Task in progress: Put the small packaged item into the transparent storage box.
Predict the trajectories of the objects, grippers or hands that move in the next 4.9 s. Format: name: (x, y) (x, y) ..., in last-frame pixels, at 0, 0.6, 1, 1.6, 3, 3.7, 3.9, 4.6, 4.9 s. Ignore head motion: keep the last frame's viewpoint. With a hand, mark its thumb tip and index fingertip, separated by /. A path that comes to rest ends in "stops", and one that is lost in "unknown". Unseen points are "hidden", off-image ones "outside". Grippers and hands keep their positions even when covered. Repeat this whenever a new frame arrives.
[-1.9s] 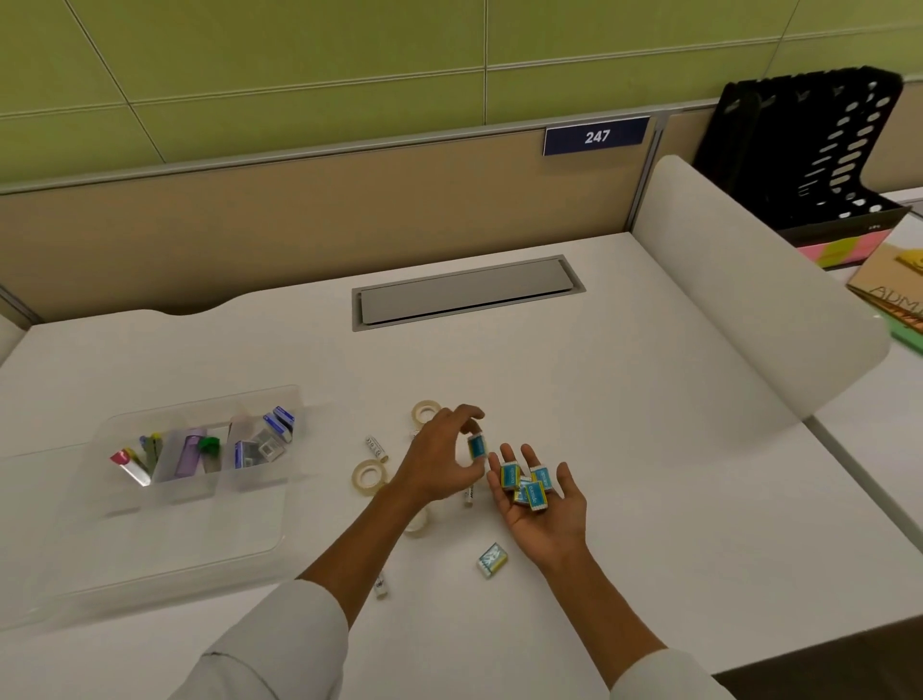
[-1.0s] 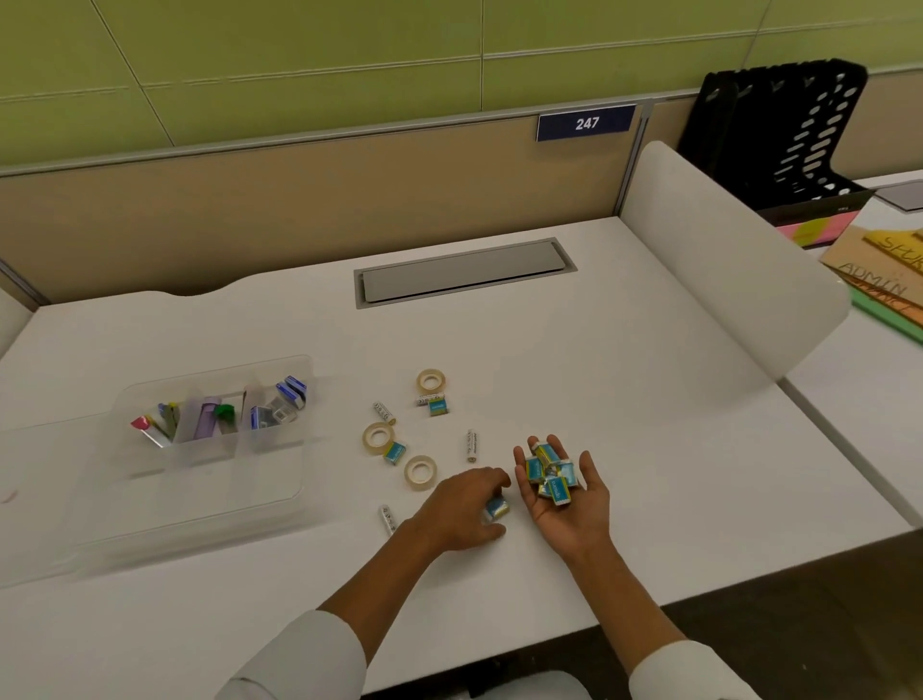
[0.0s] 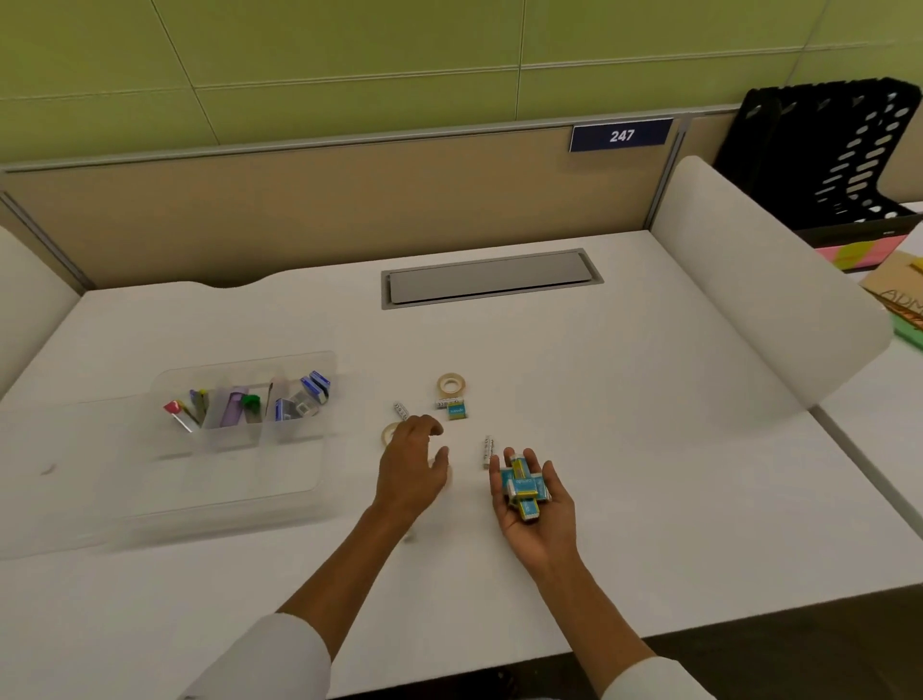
bunch of small teal and yellow packets: (525, 488) (482, 495) (466, 503) (472, 495) (501, 458) (480, 464) (466, 467) (318, 462) (224, 461)
small teal and yellow packet: (457, 411) (457, 411) (457, 411) (457, 411) hidden (477, 438) hidden hidden hidden
left hand: (439, 452)/(439, 434) (409, 461)/(425, 454) (411, 459)/(420, 460) (428, 452)/(426, 431) (451, 411)/(481, 397) (497, 455)/(496, 418) (462, 444)/(451, 398) (207, 501)/(173, 406) (169, 518)/(131, 422)
right hand: (535, 462)/(514, 454) (494, 468)/(470, 460) (480, 475)/(454, 466) (493, 470)/(463, 456) (522, 422)/(495, 415) (484, 423)/(460, 423) (471, 429)/(452, 431) (294, 431)/(287, 428) (198, 429)/(202, 425)

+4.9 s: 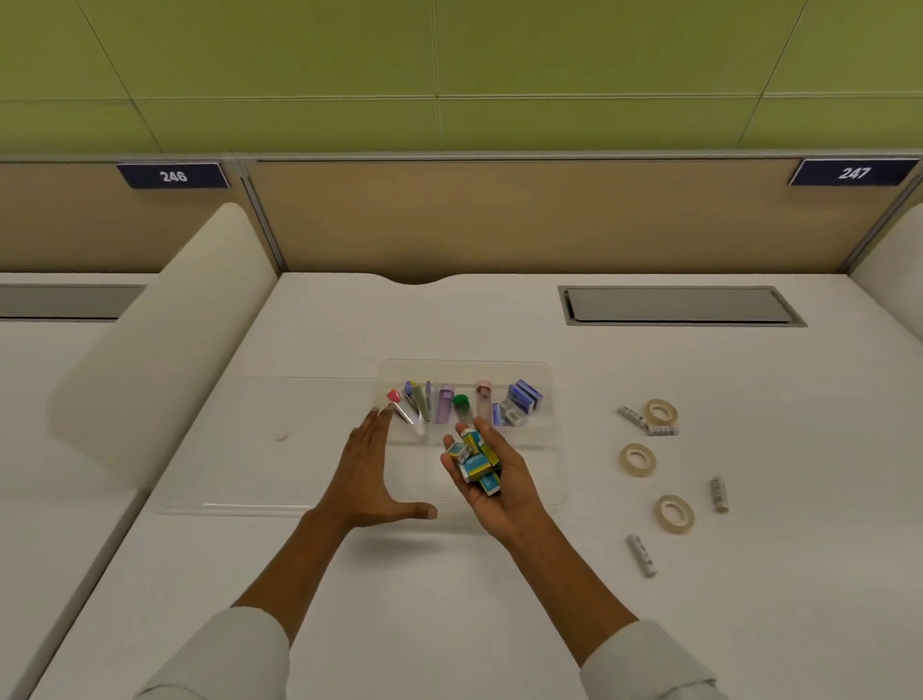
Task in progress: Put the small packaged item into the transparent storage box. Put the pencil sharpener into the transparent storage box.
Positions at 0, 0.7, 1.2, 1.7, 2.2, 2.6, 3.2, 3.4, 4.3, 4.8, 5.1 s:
bunch of small teal and yellow packets: (475, 460) (402, 454) (395, 469) stops
small white cylindrical item: (640, 554) (640, 554) (640, 554) (640, 554) (640, 554) (640, 554) (668, 524) (726, 523) (803, 544) (826, 536) (798, 511)
small white cylindrical item: (718, 494) (718, 494) (718, 494) (718, 494) (718, 494) (718, 494) (718, 494) (718, 494) (724, 499) (795, 477) (808, 483)
left hand: (437, 510)/(390, 408) (419, 503)/(375, 413) (418, 501)/(382, 422) (390, 466)/(381, 422) (462, 432)/(455, 405) (658, 541)/(649, 486) (704, 553)/(684, 491) (753, 555)/(745, 499) (732, 512)/(733, 488) (810, 502)/(799, 463) (814, 506)/(811, 458)
right hand: (476, 427)/(464, 423) (377, 443)/(379, 430) (428, 403)/(414, 408) (460, 415)/(442, 424) (572, 416)/(539, 420) (756, 484)/(701, 470) (789, 515)/(723, 503) (756, 511)/(701, 501) (860, 522)/(785, 504) (859, 508)/(801, 498) (822, 483)/(773, 474)

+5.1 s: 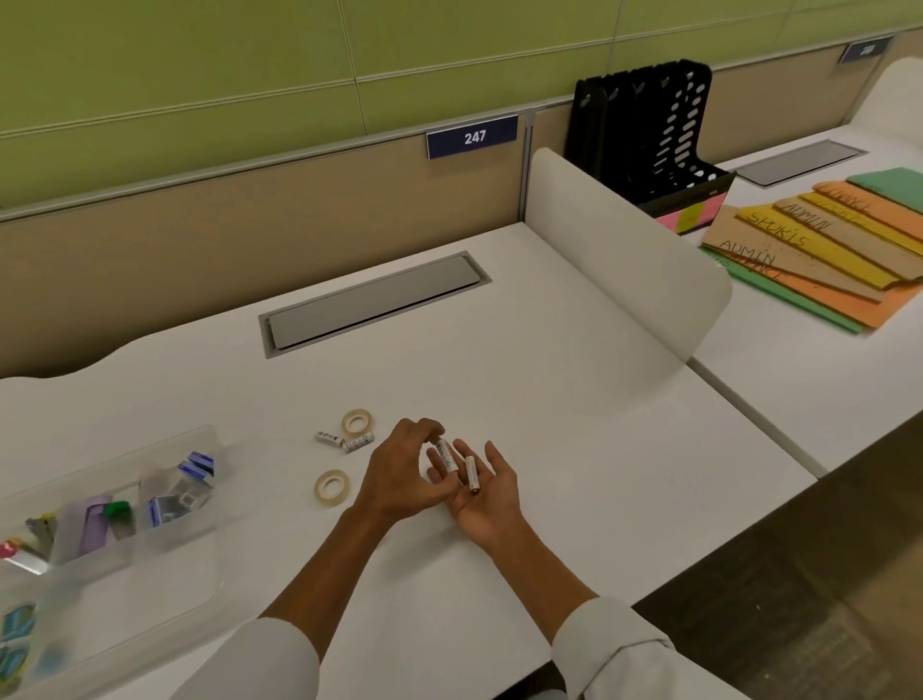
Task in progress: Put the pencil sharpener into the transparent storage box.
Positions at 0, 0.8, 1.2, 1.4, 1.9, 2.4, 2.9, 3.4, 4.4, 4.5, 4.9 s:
small white cylindrical item: (472, 473) (446, 469) (453, 473) (445, 471) (429, 474) (423, 461) (405, 466) (373, 478) hidden hidden hidden
small white cylindrical item: (447, 456) (433, 462) (440, 465) (433, 465) (415, 465) (408, 451) (384, 466) (358, 481) hidden hidden hidden
small white cylindrical item: (358, 443) (366, 439) (387, 438) (407, 460) (419, 487) (413, 474) (393, 488) (372, 504) hidden hidden hidden
small white cylindrical item: (329, 439) (329, 439) (329, 439) (329, 439) (329, 439) (334, 440) (385, 454) hidden hidden hidden hidden
bunch of small white cylindrical items: hidden hidden hidden hidden hidden hidden hidden hidden (100, 578) (97, 585) (94, 614)
left hand: (453, 478)/(443, 432) (362, 457)/(364, 436) (388, 443)/(392, 438) (419, 463)/(427, 450) (338, 463)/(309, 435) (345, 447)/(328, 432) (394, 472)/(386, 432) (301, 533)/(241, 460) (38, 692)/outside stops
right hand: (474, 443)/(446, 449) (453, 439)/(424, 444) (454, 449)/(428, 447) (444, 445)/(422, 444) (428, 450)/(404, 448) (434, 426)/(399, 437) (403, 431)/(377, 439) (359, 458)/(343, 465) (59, 607)/(66, 591) (60, 613)/(65, 591) (96, 574)/(89, 565)

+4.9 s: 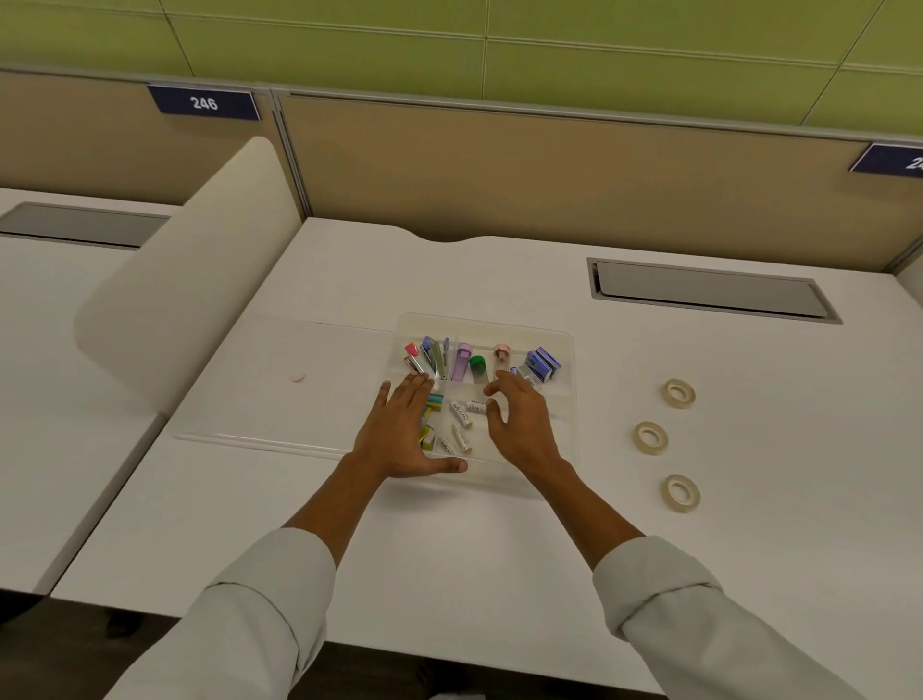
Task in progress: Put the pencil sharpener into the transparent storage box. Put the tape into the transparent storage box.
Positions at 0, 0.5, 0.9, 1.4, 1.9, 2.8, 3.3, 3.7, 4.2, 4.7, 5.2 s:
roll of clear tape: (679, 492) (679, 492) (679, 492) (680, 493) (711, 471) (729, 460) (719, 445) (716, 444) (719, 441) (733, 447) (678, 442)
roll of clear tape: (650, 437) (650, 437) (650, 437) (650, 437) (650, 437) (662, 437) (731, 432) (725, 438) (728, 436) (742, 444) (690, 441)
roll of clear tape: (678, 393) (678, 393) (678, 393) (678, 393) (678, 393) (678, 393) (678, 393) (678, 393) (691, 388) (736, 436) (679, 438)
left hand: (466, 461)/(431, 374) (476, 454)/(439, 367) (602, 452)/(573, 387) (701, 511)/(680, 469) (736, 489)/(720, 456) (671, 448)/(663, 419) (755, 454)/(733, 413) (682, 404)/(682, 369) (705, 403)/(692, 369) (772, 462)/(753, 405) (642, 443)/(593, 365)
right hand: (491, 403)/(487, 394) (533, 392)/(530, 381) (692, 411)/(660, 407) (824, 467)/(751, 457) (785, 452)/(723, 450) (786, 441)/(722, 435) (777, 426)/(715, 423) (773, 420)/(712, 415) (778, 417)/(715, 412) (768, 420)/(727, 408) (679, 419)/(672, 412)

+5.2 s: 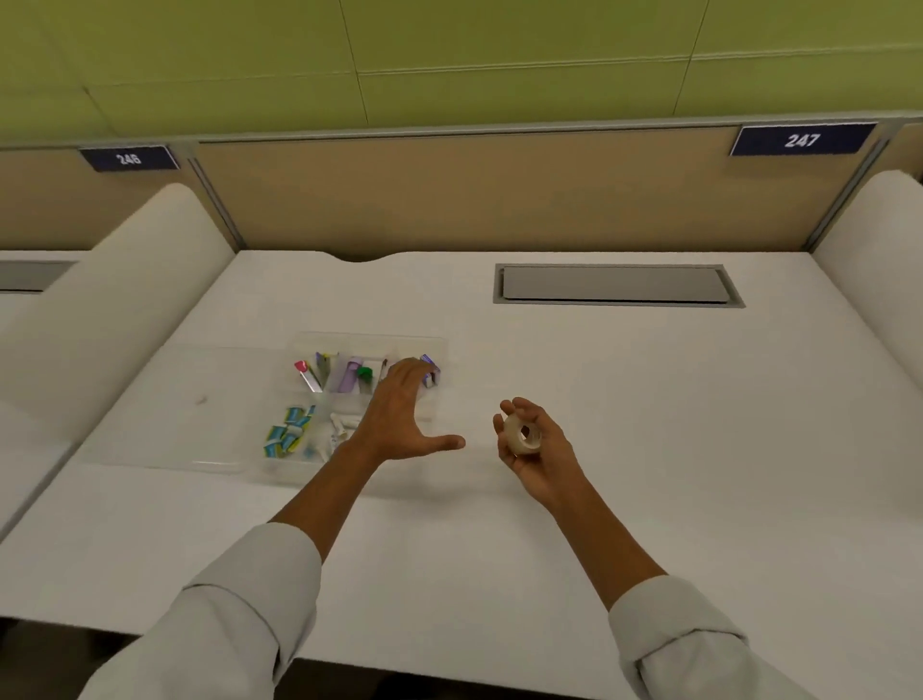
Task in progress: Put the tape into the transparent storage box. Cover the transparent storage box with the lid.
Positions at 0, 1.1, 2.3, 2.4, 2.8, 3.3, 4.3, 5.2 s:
roll of clear tape: (525, 432) (409, 428) stops
transparent plastic lid: (200, 400) (200, 400) (200, 400) (200, 400) (210, 402) (207, 400) (246, 312) (365, 373)
left hand: (465, 439)/(433, 368) (351, 476)/(350, 391) (130, 441)/(112, 431) (122, 444)/(98, 436) (118, 448)/(89, 438) (111, 441)/(85, 431) (145, 359)/(148, 377) (242, 370)/(252, 369)
right hand: (512, 413)/(508, 407) (415, 394)/(410, 388) (159, 450)/(169, 421) (152, 459)/(168, 424) (160, 473)/(189, 442) (148, 476)/(190, 442) (176, 359)/(206, 332) (407, 405)/(434, 399)

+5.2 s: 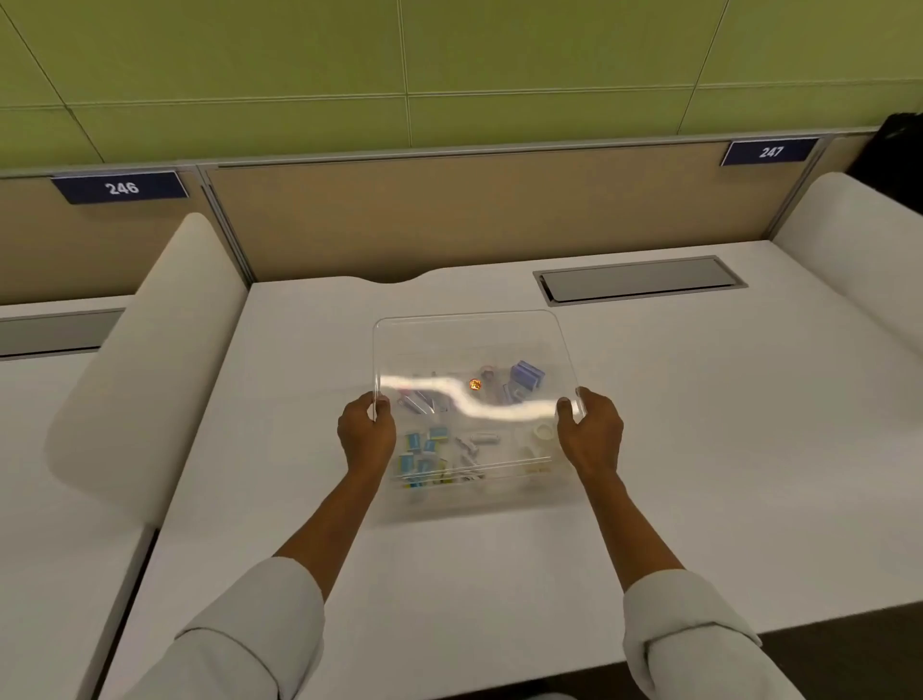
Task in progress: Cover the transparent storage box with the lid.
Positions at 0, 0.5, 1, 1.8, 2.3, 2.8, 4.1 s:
transparent plastic lid: (476, 387) (477, 404) (477, 408) (471, 411) (478, 412) stops
left hand: (379, 399)/(378, 398) (388, 411)/(382, 411) (414, 409)/(374, 390) (436, 367)/(416, 349) (440, 375)/(414, 351) (444, 379)/(415, 351) (482, 473)/(416, 400)
right hand: (562, 405)/(577, 396) (563, 415)/(577, 412) (551, 405)/(584, 385) (442, 356)/(451, 347) (491, 361)/(502, 337) (524, 370)/(538, 347) (521, 466)/(556, 390)

